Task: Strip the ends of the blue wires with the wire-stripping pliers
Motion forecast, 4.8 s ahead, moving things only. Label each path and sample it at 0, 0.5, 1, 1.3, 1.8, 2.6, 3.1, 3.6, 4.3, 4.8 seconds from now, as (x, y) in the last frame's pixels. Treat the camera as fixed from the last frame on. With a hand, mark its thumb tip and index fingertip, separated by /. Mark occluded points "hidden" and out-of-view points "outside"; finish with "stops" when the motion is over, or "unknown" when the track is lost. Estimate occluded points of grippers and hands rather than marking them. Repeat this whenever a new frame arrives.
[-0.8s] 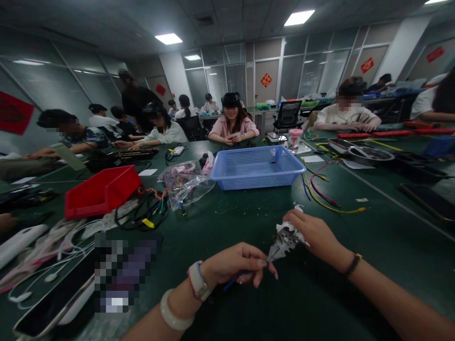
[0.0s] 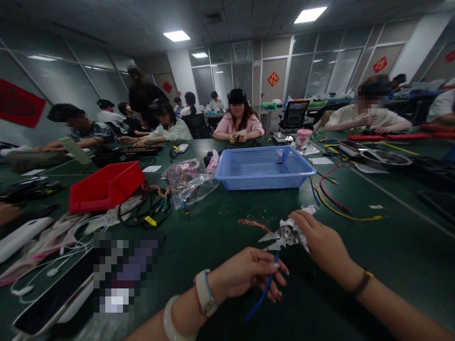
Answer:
blue wire with stripped copper end: (274, 266) (275, 261) (276, 264) (276, 257) (265, 246) (265, 245) (265, 245) (266, 246) (266, 249) (268, 254)
wire-stripping pliers wrapped in white tissue: (287, 233) (286, 234) (294, 238) (297, 235) (313, 179) (308, 153) (298, 199) (304, 218) (296, 223) (296, 225)
left hand: (281, 268)/(286, 273) (281, 265)/(287, 270) (282, 270)/(285, 280) (282, 266)/(285, 274) (272, 249)/(276, 251) (272, 250)/(277, 254) (271, 246)/(275, 250) (274, 252)/(276, 254) (276, 255)/(272, 258) (279, 260)/(272, 261)
right hand: (308, 233)/(290, 218) (304, 229)/(293, 224) (304, 234)/(293, 233) (306, 233)/(294, 233) (327, 180)/(321, 179) (316, 142)/(315, 144) (313, 199)/(303, 189) (319, 220)/(306, 210) (322, 223)/(306, 213) (320, 225)/(304, 214)

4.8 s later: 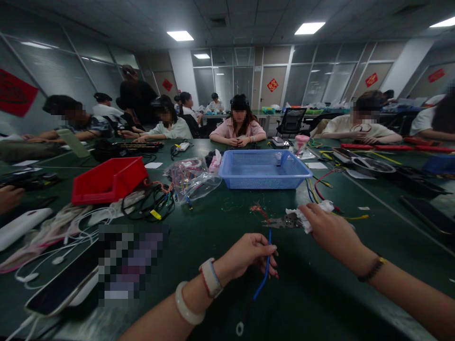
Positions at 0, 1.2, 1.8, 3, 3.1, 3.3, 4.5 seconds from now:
blue wire with stripped copper end: (269, 244) (276, 237) (271, 230) (268, 224) (268, 228) (268, 229) (274, 233)
wire-stripping pliers wrapped in white tissue: (293, 221) hidden (303, 245) (303, 209) (296, 215) (294, 220) (292, 225)
left hand: (279, 249)/(272, 251) (276, 248)/(281, 253) (269, 237)/(276, 241) (262, 230)/(267, 236) (263, 233)/(269, 239) (264, 233)/(269, 241) (266, 236)/(269, 243)

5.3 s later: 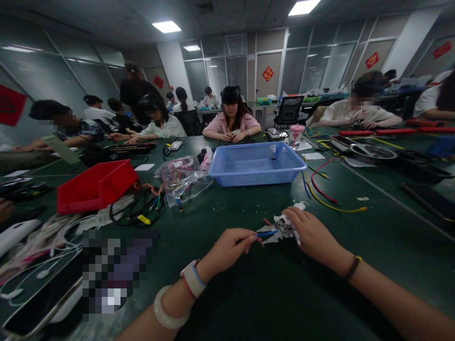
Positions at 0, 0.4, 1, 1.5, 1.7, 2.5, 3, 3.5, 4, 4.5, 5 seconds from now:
blue wire with stripped copper end: (264, 234) (264, 233) (266, 235) (261, 236) (261, 238) (264, 260) (267, 264) (265, 252) (266, 251) stops
left hand: (255, 237)/(260, 245) (255, 237)/(258, 247) (256, 238)/(262, 245) (257, 240)/(264, 246) (259, 241)/(265, 248) (268, 262)/(277, 271) (272, 270)/(277, 276) (272, 260)/(276, 262) (272, 260)/(277, 262) (272, 262)/(278, 264) (273, 264)/(279, 267)
right hand: (299, 230)/(282, 215) (298, 227)/(283, 214) (298, 224)/(286, 213) (300, 225)/(290, 218) (300, 225)/(288, 214) (302, 224)/(285, 211) (303, 226)/(280, 210) (302, 228)/(280, 206) (298, 226)/(281, 211) (296, 222)/(286, 216) (297, 228)/(288, 226)

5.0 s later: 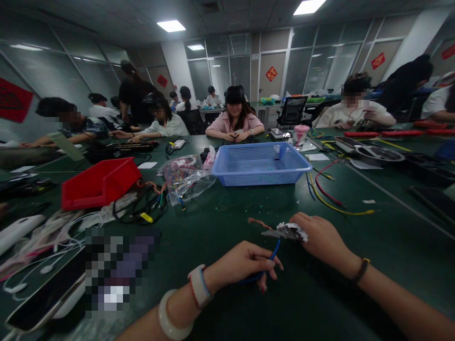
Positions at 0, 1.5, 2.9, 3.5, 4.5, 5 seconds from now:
blue wire with stripped copper end: (274, 254) (279, 260) (282, 266) (272, 256) (273, 257) (274, 261)
wire-stripping pliers wrapped in white tissue: (289, 231) (294, 236) (293, 240) (290, 229) (291, 229) (292, 234)
left hand: (278, 267)/(283, 269) (277, 272)/(287, 280) (278, 277)/(288, 286) (276, 266)/(281, 271) (278, 269)/(282, 274) (276, 269)/(284, 277)
right hand: (302, 230)/(292, 228) (305, 226)/(286, 214) (302, 231)/(284, 219) (310, 229)/(290, 212) (305, 222)/(294, 214) (305, 223)/(291, 216)

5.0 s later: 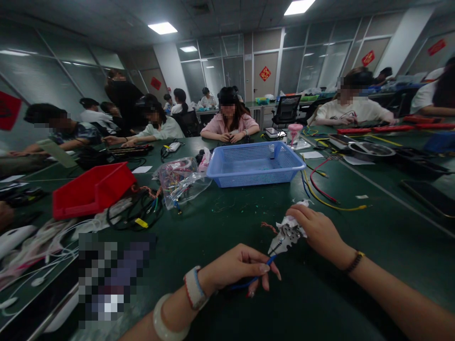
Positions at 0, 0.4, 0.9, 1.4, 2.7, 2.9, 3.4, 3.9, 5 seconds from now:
blue wire with stripped copper end: (269, 261) (273, 260) (268, 263) (270, 251) (267, 251) (267, 252) (258, 227) (257, 225) (244, 225)
wire-stripping pliers wrapped in white tissue: (288, 233) (289, 233) (290, 243) (288, 240) (290, 239) (294, 235) (309, 195) (286, 170) (298, 194)
left hand: (271, 269)/(280, 276) (271, 268)/(281, 278) (265, 270)/(272, 277) (262, 252)/(270, 257) (262, 254)/(270, 259) (265, 257)/(273, 260) (251, 233)/(257, 238) (250, 233)/(257, 238) (246, 231)/(247, 236)
right hand: (300, 221)/(286, 215) (300, 225)/(282, 215) (296, 233)/(279, 222) (293, 239)/(276, 224) (297, 226)/(290, 221) (303, 219)/(295, 214) (327, 198)/(318, 191) (278, 179)/(283, 180) (290, 204)/(287, 205)

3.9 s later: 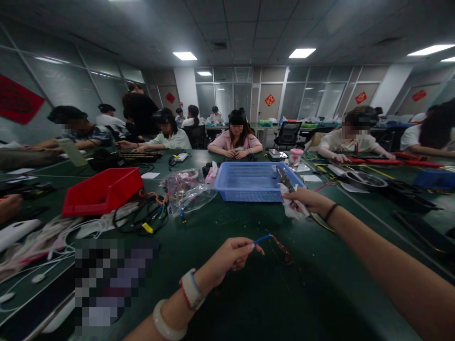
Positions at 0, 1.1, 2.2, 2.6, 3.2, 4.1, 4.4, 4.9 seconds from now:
blue wire with stripped copper end: (262, 239) (251, 237) (252, 242) (246, 234) (242, 226) (246, 235) (245, 234) (250, 235)
wire-stripping pliers wrapped in white tissue: (289, 190) (300, 213) (303, 220) (297, 228) (284, 239) (280, 245) (278, 246) (283, 248)
left hand: (255, 245)/(261, 252) (252, 243)/(253, 249) (259, 244)/(253, 242) (252, 238)/(244, 217) (270, 263)/(262, 252) (269, 270)/(266, 261) (263, 268)/(260, 263) (270, 272)/(264, 256)
right hand: (281, 198)/(286, 199) (292, 222)/(289, 223) (291, 235)/(288, 229) (290, 239)/(279, 237) (283, 261)/(268, 243) (278, 264)/(278, 271) (274, 263)/(279, 268) (274, 259)/(275, 261)

